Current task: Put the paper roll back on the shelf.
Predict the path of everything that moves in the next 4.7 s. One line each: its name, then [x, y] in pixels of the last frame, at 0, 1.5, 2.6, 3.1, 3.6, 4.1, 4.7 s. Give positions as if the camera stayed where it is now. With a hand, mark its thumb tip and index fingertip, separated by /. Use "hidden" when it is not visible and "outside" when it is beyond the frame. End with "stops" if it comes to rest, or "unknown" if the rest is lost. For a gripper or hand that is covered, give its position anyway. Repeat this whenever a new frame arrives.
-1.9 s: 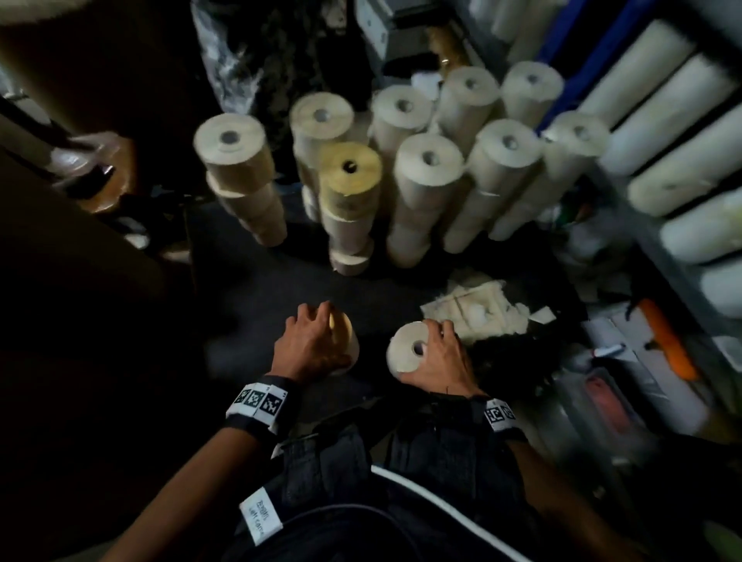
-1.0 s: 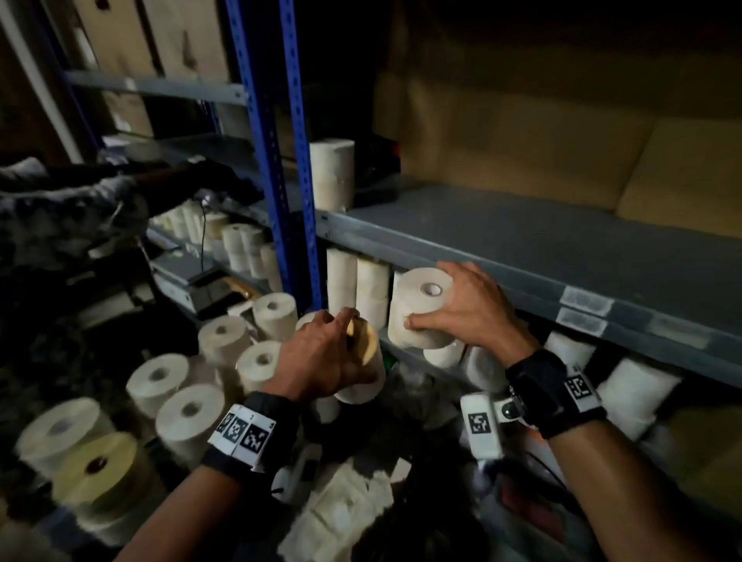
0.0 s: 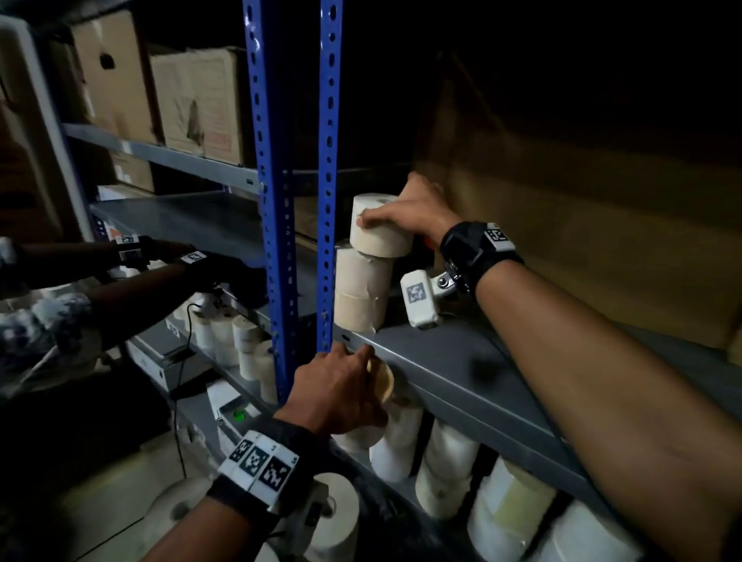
cream paper roll with small tears: [380, 226] [368, 235] [362, 234] [370, 235] [368, 233] [368, 233] hidden
off-white paper roll with tan end: [368, 403] [385, 183] [380, 176] [372, 174] [372, 174] [372, 174] hidden
left hand: [389, 422]/[373, 348] [423, 168]/[388, 137] [370, 187]/[376, 125] [352, 208]/[338, 173] [358, 254]/[346, 247] [347, 323]/[342, 303] outside
right hand: [357, 219]/[399, 191] [366, 278]/[384, 254] [348, 233]/[392, 224] [363, 247]/[390, 226] [381, 261]/[386, 246] [390, 301]/[394, 281] outside

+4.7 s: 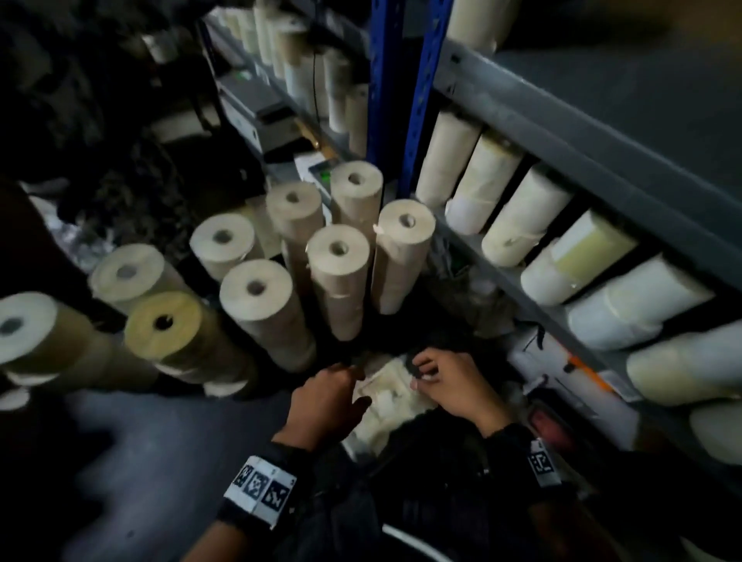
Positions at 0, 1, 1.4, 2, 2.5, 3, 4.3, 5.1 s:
yellow paper roll: [169, 330] [173, 319] [173, 329] [121, 417] [165, 447] [353, 425] [565, 46] [552, 47]
white paper roll: [199, 358] hidden hidden [154, 358] [199, 444] [427, 481] [704, 33] outside
left hand: [372, 397]/[366, 372] [196, 348]/[156, 305] [198, 347]/[160, 297] [127, 448]/[99, 390] [168, 469]/[147, 414] [359, 466]/[350, 389] [588, 66]/outside [536, 74]/[521, 48]
right hand: [410, 386]/[411, 367] [249, 410]/[250, 370] [219, 397]/[225, 356] [159, 388]/[186, 311] [204, 465]/[241, 390] [405, 490]/[453, 414] [646, 64]/outside outside

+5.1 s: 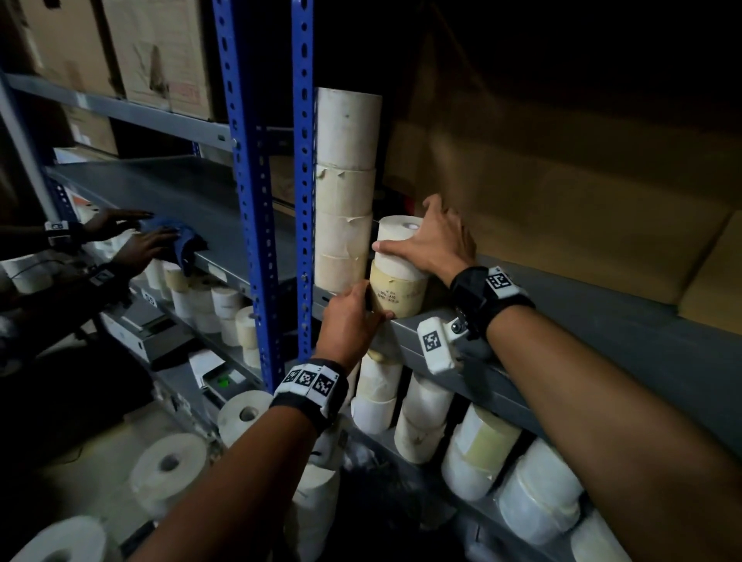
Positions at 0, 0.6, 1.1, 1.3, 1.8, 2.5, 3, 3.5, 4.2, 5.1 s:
narrow bright white paper roll: outside outside outside outside outside outside outside outside outside [440, 489]
wide off-white paper roll: outside outside outside outside outside outside outside outside outside [539, 431]
left hand: [390, 314]/[374, 296] [397, 305]/[374, 286] [392, 312]/[374, 283] [383, 317]/[372, 290] outside/[328, 532] outside outside outside outside [473, 560]/[450, 447]
right hand: [375, 245]/[424, 210] [390, 247]/[442, 216] [396, 285]/[417, 271] [400, 298]/[417, 283] outside/[388, 555] outside outside outside outside [520, 469]/[562, 348]

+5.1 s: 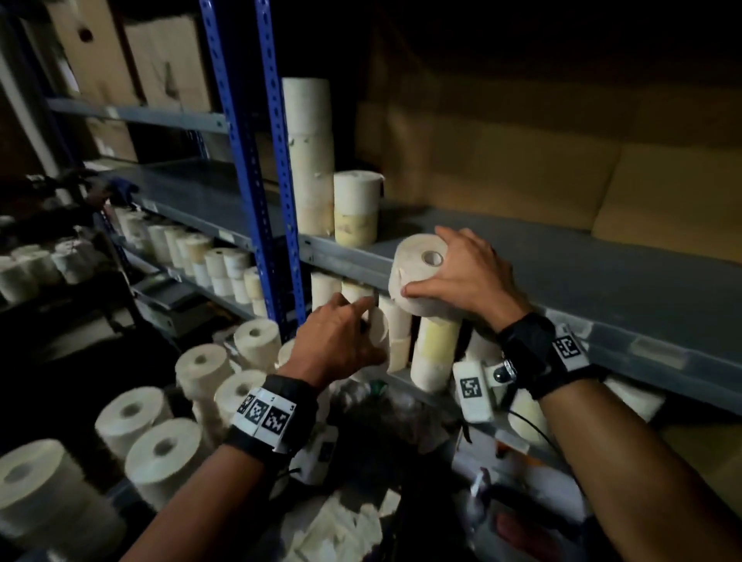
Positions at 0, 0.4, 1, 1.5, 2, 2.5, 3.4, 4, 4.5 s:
narrow bright white paper roll: [372, 330] [352, 273] [333, 238] [338, 118] [352, 111] stops
wide off-white paper roll: [420, 273] [378, 167] [353, 158] stops
left hand: [386, 357]/[374, 299] [362, 283]/[350, 239] [349, 246]/[334, 201] [362, 97]/[334, 73] [358, 114]/[327, 88] [361, 179]/[342, 169] [351, 146]/[340, 145] [327, 306]/[323, 298] [299, 512]/[288, 502]
right hand: [402, 289]/[438, 228] [362, 168]/[397, 133] [334, 152]/[370, 124] [350, 181]/[370, 160] [358, 188]/[368, 161] [365, 190]/[370, 166] [359, 155]/[367, 137] [371, 308]/[372, 291] [348, 507]/[347, 480]

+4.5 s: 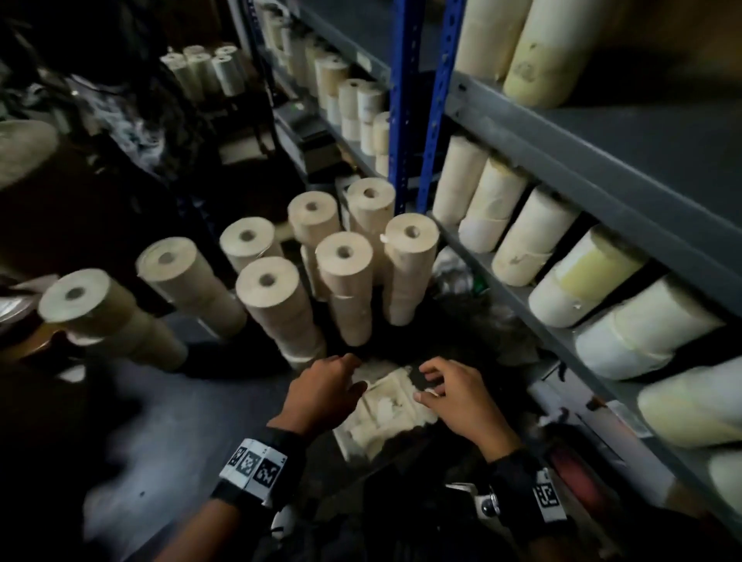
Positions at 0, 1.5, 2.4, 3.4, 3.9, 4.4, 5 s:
cream paper roll: [272, 291] [211, 369] [566, 155] [616, 106] [613, 113] [613, 111] [617, 117]
cream paper roll: [289, 324] [259, 314] [678, 207] [716, 5] [668, 24] [669, 22] [664, 30]
left hand: [367, 383]/[360, 369] [199, 397]/[184, 339] [578, 195]/[565, 91] [616, 144]/[595, 81] [601, 130]/[588, 92] [613, 116]/[585, 96] [643, 81]/[597, 89]
right hand: [413, 399]/[420, 375] [250, 339]/[286, 292] [612, 228]/outside [683, 4]/outside [639, 40]/outside [638, 32]/outside [652, 84]/[679, 58]

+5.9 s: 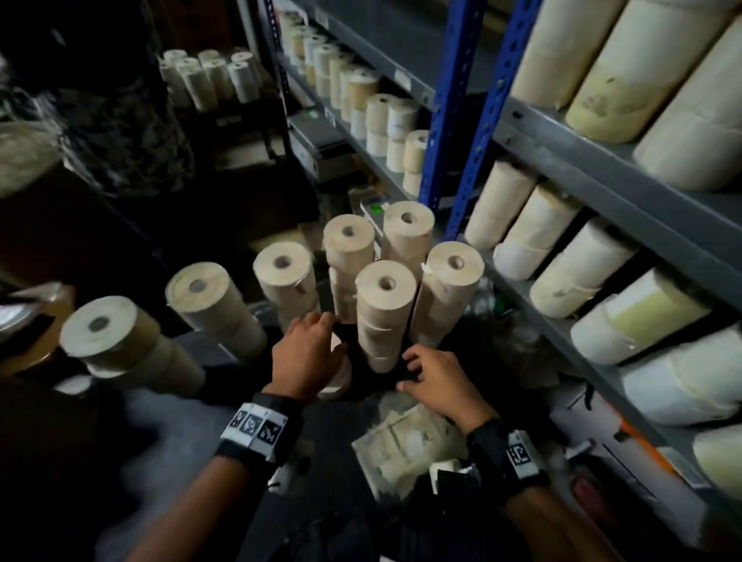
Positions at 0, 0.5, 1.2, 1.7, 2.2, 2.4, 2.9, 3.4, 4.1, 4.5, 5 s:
cream paper roll: [719, 87] [719, 87] [719, 87] [719, 87] [719, 87] [719, 87] [719, 87] [719, 87] [719, 87] outside outside
narrow white paper roll: [332, 353] [327, 367] [263, 441] [372, 393] [584, 280] [642, 240] [703, 140] outside outside outside outside
cream paper roll: [336, 381] [328, 387] [318, 394] [444, 419] outside outside outside outside outside outside outside
left hand: [347, 350]/[334, 326] [331, 388]/[319, 351] [273, 461]/[262, 415] [378, 435]/[381, 367] [590, 329]/[617, 230] [662, 280]/[696, 157] [726, 181]/outside outside outside outside outside
right hand: [396, 387]/[403, 360] [351, 412]/[354, 377] [313, 422]/[339, 369] [427, 435]/[481, 375] [715, 274]/outside outside outside outside outside outside outside

